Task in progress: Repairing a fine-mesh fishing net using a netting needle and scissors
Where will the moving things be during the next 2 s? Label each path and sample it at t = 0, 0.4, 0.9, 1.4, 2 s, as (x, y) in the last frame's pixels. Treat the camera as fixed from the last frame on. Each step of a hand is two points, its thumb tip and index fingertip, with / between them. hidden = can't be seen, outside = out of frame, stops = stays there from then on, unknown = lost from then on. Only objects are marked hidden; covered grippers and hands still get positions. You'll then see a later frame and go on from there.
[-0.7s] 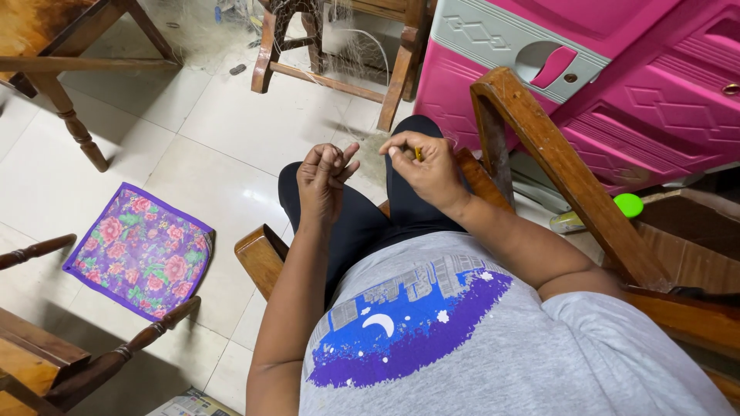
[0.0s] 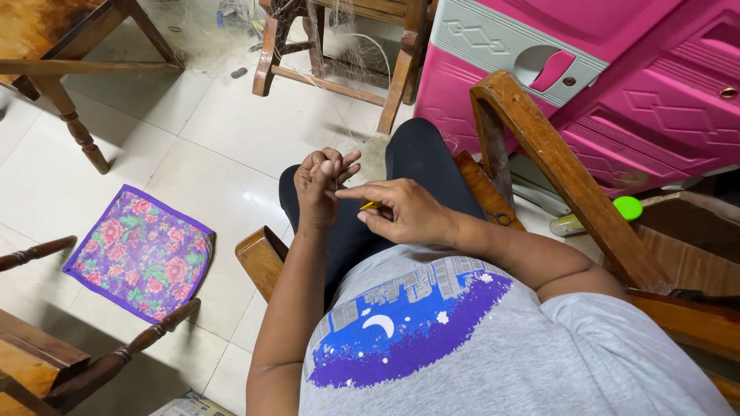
yellow netting needle: (372, 206) (379, 151) (389, 131) (369, 144) (336, 165)
left hand: (329, 159)/(321, 174) (327, 154)/(312, 172) (333, 154)/(321, 170) (340, 159)/(327, 167) (347, 156)/(347, 168)
right hand: (361, 215)/(339, 196) (388, 159)/(355, 139) (362, 135)/(367, 141) (351, 152)/(351, 148) (332, 158)/(330, 154)

